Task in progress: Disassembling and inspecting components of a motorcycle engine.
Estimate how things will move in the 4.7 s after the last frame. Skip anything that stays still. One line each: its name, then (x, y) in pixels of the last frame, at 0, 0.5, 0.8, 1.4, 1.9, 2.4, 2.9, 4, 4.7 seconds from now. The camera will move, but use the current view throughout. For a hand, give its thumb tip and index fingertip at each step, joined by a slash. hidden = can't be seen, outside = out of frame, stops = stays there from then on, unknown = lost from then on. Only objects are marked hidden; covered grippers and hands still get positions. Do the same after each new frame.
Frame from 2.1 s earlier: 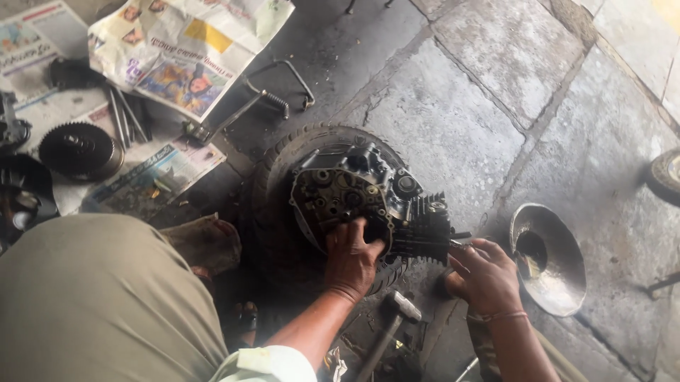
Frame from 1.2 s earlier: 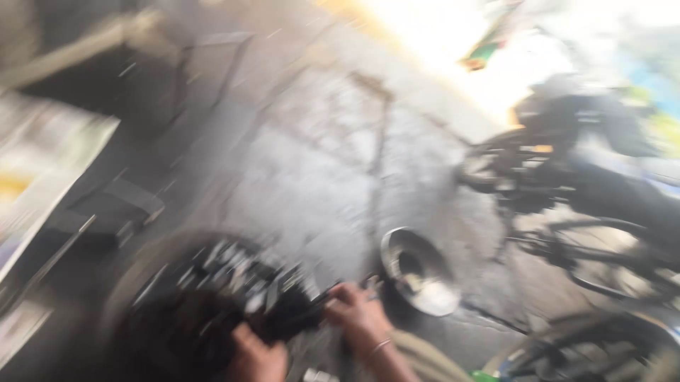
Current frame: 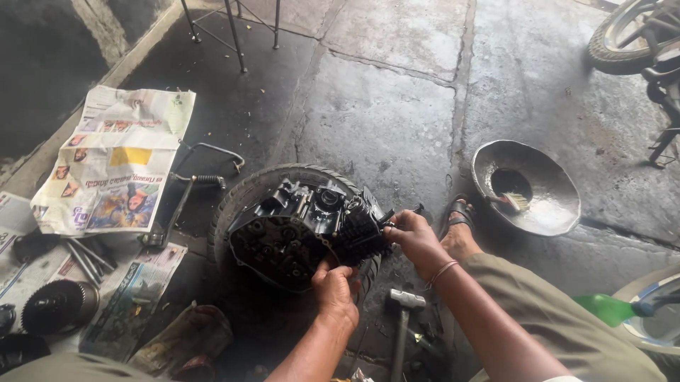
metal timing chain: (387, 228) (392, 228) (393, 235) (391, 236) hidden hidden hidden (410, 212) (406, 211)
left hand: (351, 271)/(345, 250) (342, 269)/(345, 259) (358, 273)/(354, 269) (364, 278)/(340, 258) (369, 290)/(340, 255) (345, 283)/(342, 274) (326, 265)/(332, 271) (333, 249)/(324, 242) (324, 248)/(318, 243)
right hand: (385, 230)/(389, 226) (394, 228)/(400, 226) (395, 235)/(395, 236) (390, 235)/(392, 230) (394, 238)/(390, 234) (397, 237)/(395, 230) (395, 236)/(395, 228) (433, 192)/(434, 189) (422, 193)/(422, 191)

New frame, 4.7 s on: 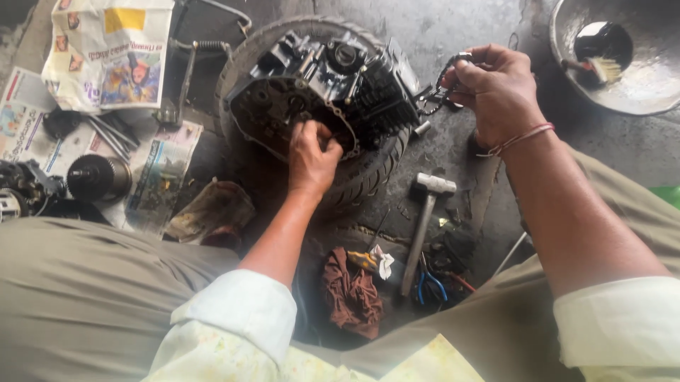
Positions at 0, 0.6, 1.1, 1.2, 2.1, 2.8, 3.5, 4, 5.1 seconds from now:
metal timing chain: (436, 91) (431, 90) (424, 90) (420, 89) (423, 110) (413, 109) (407, 124) (408, 110) (408, 100)
left hand: (331, 142)/(324, 137) (334, 141)/(339, 138) (318, 139)/(311, 142) (316, 139)/(309, 141) (326, 157)/(328, 150) (308, 153)/(321, 139) (312, 148)/(314, 142) (312, 149)/(313, 142) (301, 142)/(300, 145)
right hand: (460, 62)/(460, 59) (454, 62)/(455, 58) (447, 65)/(447, 63) (444, 65)/(445, 62) (444, 93)/(442, 101) (442, 89)/(435, 93) (415, 106)/(422, 128) (410, 82)/(415, 90) (414, 99)/(411, 94)

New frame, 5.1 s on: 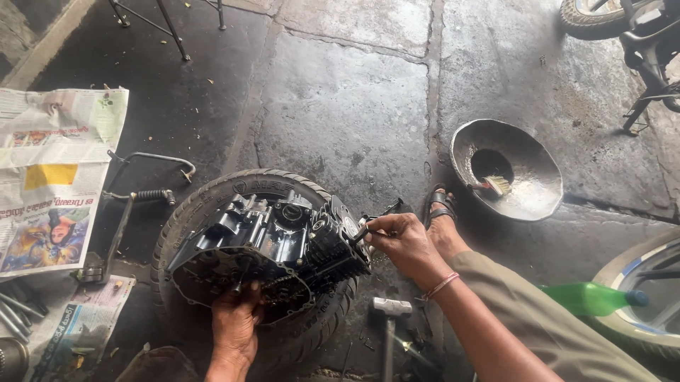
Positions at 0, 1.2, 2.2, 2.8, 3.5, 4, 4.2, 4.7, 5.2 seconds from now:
metal timing chain: (361, 242) (335, 265) (345, 267) (352, 246) (345, 256) stops
black plastic chain guide strip: (359, 236) (341, 247) (337, 239) stops
left hand: (259, 283)/(257, 285) (274, 296)/(277, 289) (269, 297)/(278, 281) (260, 274)/(264, 267) (255, 260)/(256, 255) (259, 240)/(254, 223) (240, 223)/(254, 176) (292, 223)/(289, 200) (308, 225)/(295, 208)
right hand: (366, 239)/(362, 234) (374, 245)/(371, 236) (383, 257)/(385, 244) (377, 238)/(378, 229) (370, 291)/(371, 288) (368, 299)/(369, 299) (389, 257)/(390, 254) (307, 218)/(312, 215) (304, 219)/(308, 217)

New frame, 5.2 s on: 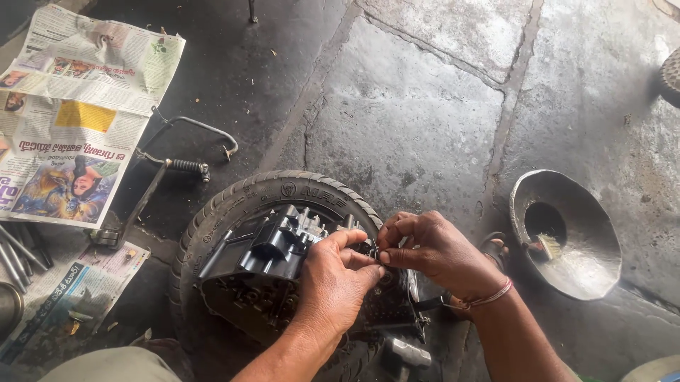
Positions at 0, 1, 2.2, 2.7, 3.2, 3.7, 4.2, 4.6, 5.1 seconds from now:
small thin wire piece: (374, 250) (372, 257) hidden (369, 261) (361, 263) (368, 259) (374, 256) (367, 255) (369, 257)
left hand: (383, 268)/(365, 235) (377, 268)/(362, 240) (375, 263)/(340, 238) (375, 265)/(351, 241) (374, 262)/(353, 243) (368, 268)/(338, 242) (378, 266)/(350, 242) (376, 261)/(346, 240) (376, 266)/(353, 242)
right hand: (381, 260)/(383, 256) (381, 260)/(384, 254) (354, 259)/(372, 253) (375, 258)/(375, 253) (369, 260)/(371, 255) (357, 255)/(379, 253) (371, 250)/(379, 248) (370, 258)/(385, 259) (369, 263)/(383, 258)

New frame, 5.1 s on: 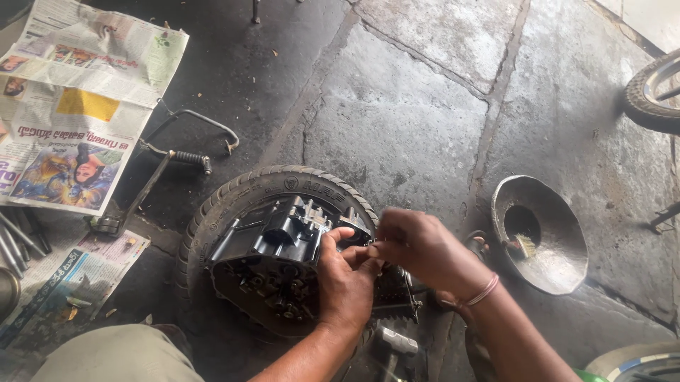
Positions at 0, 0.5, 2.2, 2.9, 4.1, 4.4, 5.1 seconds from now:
black plastic chain guide strip: (422, 285) (422, 285) (422, 285) (422, 285) (422, 285) (422, 285) (413, 231)
left hand: (378, 254)/(355, 232) (382, 256)/(349, 227) (352, 250)/(326, 232) (367, 247)/(343, 228) (322, 211)/(313, 192) (286, 246)/(285, 241) (288, 226)/(302, 220)
right hand: (374, 251)/(387, 246) (359, 243)/(377, 240) (345, 246)/(328, 236) (357, 243)/(349, 232) (398, 219)/(386, 196) (449, 270)/(446, 246) (424, 222)/(418, 228)

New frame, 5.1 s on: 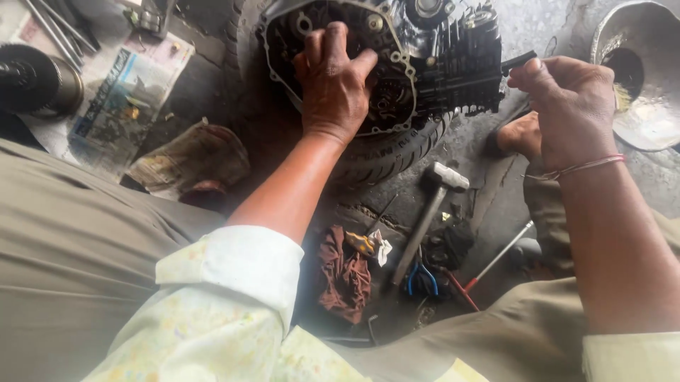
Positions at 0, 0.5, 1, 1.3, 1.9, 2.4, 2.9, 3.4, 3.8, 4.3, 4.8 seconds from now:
metal timing chain: (504, 93) hidden hidden hidden (480, 111) (491, 106) (499, 110) (517, 97) (541, 82) (516, 102) hidden
black plastic chain guide strip: (518, 62) (526, 38) (523, 33) (525, 33) (517, 40) (521, 37) (513, 41) (514, 45) (525, 44) (529, 78) (554, 112)
left hand: (356, 72)/(372, 64) (363, 77)/(365, 76) (362, 97)/(368, 85) (357, 96)/(364, 88) (351, 96)/(368, 87) (358, 86)/(362, 85) (363, 87)/(362, 84) (365, 83)/(361, 84) (364, 92)/(364, 88) (359, 104)/(363, 95) (352, 105)/(352, 104)
right hand: (531, 60)/(517, 75) (527, 65)/(526, 51) (503, 92)/(522, 44) (501, 94)/(503, 52) (502, 86)/(505, 69) (513, 68)/(508, 59) (519, 51)/(506, 53) (521, 70)/(525, 60) (559, 51)/(564, 51) (563, 74)/(559, 68) (587, 112)/(591, 105)

